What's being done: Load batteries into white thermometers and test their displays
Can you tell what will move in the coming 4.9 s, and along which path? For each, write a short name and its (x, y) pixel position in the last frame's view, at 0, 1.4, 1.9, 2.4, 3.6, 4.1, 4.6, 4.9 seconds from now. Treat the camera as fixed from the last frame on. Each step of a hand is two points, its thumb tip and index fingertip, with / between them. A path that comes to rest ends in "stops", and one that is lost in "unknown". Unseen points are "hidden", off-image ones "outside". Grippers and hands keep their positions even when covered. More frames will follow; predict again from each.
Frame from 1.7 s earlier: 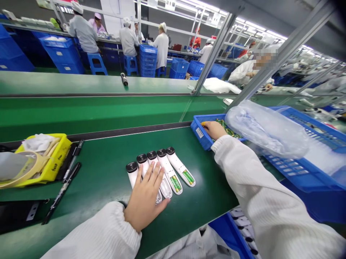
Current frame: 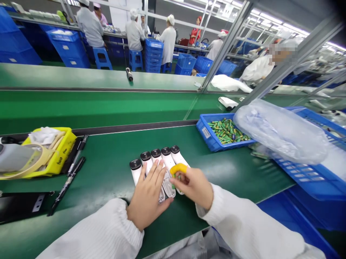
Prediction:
green batteries: (177, 176) (166, 184) (171, 183) stops
left hand: (170, 194)/(168, 169) (166, 191)/(168, 166) (171, 198)/(167, 170) (161, 201)/(163, 173) (157, 198)/(156, 171) stops
right hand: (171, 177)/(173, 176) (165, 194)/(174, 192) (213, 133)/(215, 128) (207, 128)/(208, 129) (167, 200)/(162, 201) (156, 185)/(158, 185) (163, 189)/(163, 193) (160, 188)/(156, 188)

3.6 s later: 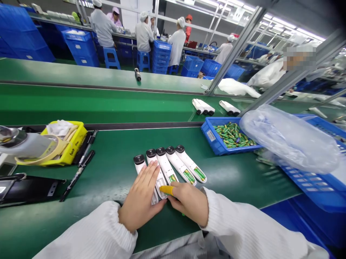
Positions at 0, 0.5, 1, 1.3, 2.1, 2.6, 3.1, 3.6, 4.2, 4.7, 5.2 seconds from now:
white thermometer: (141, 169) (141, 169) (141, 169) (141, 169) (141, 169) (141, 169) (141, 169) (141, 169) (141, 169) (145, 180) (146, 181)
bunch of three white thermometers: (203, 107) (203, 107) (203, 107) (203, 107) (203, 107) (166, 104) (173, 117) (187, 134) stops
green batteries: hidden hidden (163, 189) (165, 188) (164, 184) stops
left hand: (161, 194)/(161, 168) (161, 194)/(162, 168) (162, 194)/(162, 168) (161, 194)/(162, 168) (161, 193)/(163, 168) (166, 194)/(161, 162) (162, 192)/(162, 165) (164, 193)/(166, 167) (156, 207)/(155, 169) (154, 206)/(154, 171) (152, 204)/(153, 169)
right hand: (170, 197)/(165, 198) (160, 182)/(162, 182) (167, 186)/(166, 190) (164, 185)/(161, 184) (156, 192)/(163, 183) (162, 109)/(169, 102) (173, 126)/(173, 115) (218, 133)/(220, 130) (225, 126)/(224, 123) (148, 187)/(152, 189) (152, 190)/(154, 195)

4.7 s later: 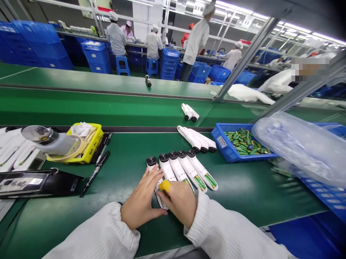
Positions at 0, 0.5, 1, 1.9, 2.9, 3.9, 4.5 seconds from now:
white thermometer: (156, 183) (158, 184) (158, 185) (157, 180) (159, 184) (139, 165) (155, 167)
white thermometer: (169, 173) (169, 173) (169, 173) (169, 173) (169, 173) (162, 172) (183, 163)
pair of white thermometers: (190, 112) (190, 112) (190, 112) (190, 112) (148, 107) (171, 136) (171, 136)
left hand: (165, 209)/(166, 174) (163, 207)/(165, 171) (165, 205)/(166, 172) (165, 207)/(166, 172) (167, 214)/(168, 184) (142, 159)/(147, 156) (158, 162)/(164, 165)
right hand: (160, 189)/(164, 192) (164, 193)/(166, 199) (164, 201)/(169, 203) (161, 204)/(161, 198) (144, 118)/(146, 114) (164, 183)/(166, 178) (177, 161)/(174, 163)

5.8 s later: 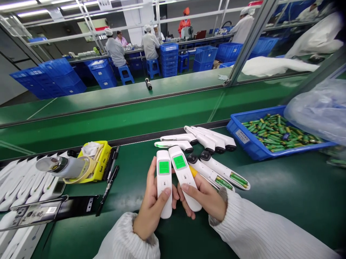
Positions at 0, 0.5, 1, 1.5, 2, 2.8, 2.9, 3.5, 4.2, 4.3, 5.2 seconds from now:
white thermometer: (164, 183) (164, 184) (164, 184) (166, 184) (156, 180) (156, 182) (157, 182) (159, 183) (166, 184) stops
white thermometer: (185, 178) (185, 180) (184, 180) (186, 178) (174, 179) (172, 184) (172, 184) (175, 185) (182, 185) stops
left hand: (168, 184)/(154, 159) (167, 186)/(153, 160) (167, 185)/(153, 160) (165, 185)/(156, 160) (171, 187)/(143, 159) (169, 185)/(145, 162) (170, 185)/(146, 161) (172, 186)/(148, 162) (163, 184)/(154, 162) stops
right hand: (182, 183)/(179, 183) (186, 183)/(178, 181) (184, 183)/(178, 182) (183, 181)/(177, 176) (177, 190)/(171, 199) (169, 203)/(174, 209) (168, 209)/(168, 209) (166, 211)/(171, 215) (169, 211)/(163, 203) (170, 212)/(163, 205) (170, 213)/(165, 206)

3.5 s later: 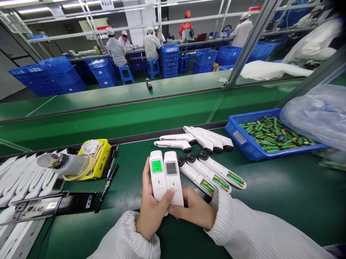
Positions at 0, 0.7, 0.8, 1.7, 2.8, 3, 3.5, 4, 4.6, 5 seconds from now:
white thermometer: (158, 181) (165, 182) (165, 182) (165, 183) outside outside hidden hidden hidden hidden
white thermometer: (174, 182) (180, 183) (181, 184) (180, 184) outside outside hidden hidden hidden hidden
white thermometer: (194, 176) (194, 176) (194, 176) (194, 176) hidden hidden (190, 174) (175, 195) (158, 179) (164, 176)
white thermometer: (209, 174) (209, 174) (209, 174) (209, 174) (209, 174) (209, 174) (209, 174) (183, 179) (198, 174) (199, 179)
green batteries: (207, 186) (207, 186) (207, 186) (207, 186) hidden hidden hidden (185, 210) hidden hidden
left hand: (171, 184)/(147, 160) (162, 181)/(153, 160) (162, 182)/(154, 160) (162, 183)/(155, 161) outside outside unknown
right hand: (165, 208)/(170, 211) (168, 207)/(162, 200) (169, 208)/(161, 202) (169, 209)/(163, 203) unknown

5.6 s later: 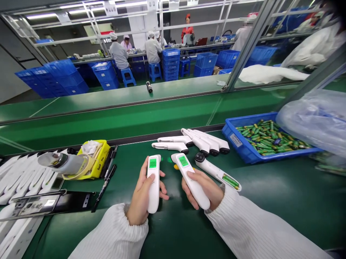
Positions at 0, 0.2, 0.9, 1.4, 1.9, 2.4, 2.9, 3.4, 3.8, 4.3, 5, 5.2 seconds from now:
white thermometer: (154, 183) (155, 183) (165, 183) (165, 183) (165, 184) (168, 185) (156, 183) (155, 184) (159, 186) (161, 188) (165, 186) (166, 187)
white thermometer: (191, 181) (190, 181) (184, 181) (184, 182) (184, 182) (185, 179) (172, 181) (170, 184) (174, 185) (176, 187) (183, 186) (181, 186)
left hand: (156, 171)/(149, 157) (161, 175)/(150, 156) (169, 187)/(153, 159) (169, 187)/(152, 159) (168, 186)/(153, 160) (168, 187)/(155, 161) (170, 186)/(144, 158) (168, 185)/(143, 159) (171, 189)/(148, 162) (174, 191)/(150, 162) (164, 186)/(151, 161) (164, 186)/(153, 161)
right hand: (185, 169)/(181, 173) (183, 173)/(179, 173) (184, 185)/(175, 176) (184, 185)/(178, 186) (181, 186)/(174, 177) (182, 184)/(177, 180) (173, 192)/(171, 199) (170, 200)/(172, 207) (165, 210)/(160, 204) (165, 217)/(156, 197) (170, 212)/(161, 195) (170, 212)/(163, 204)

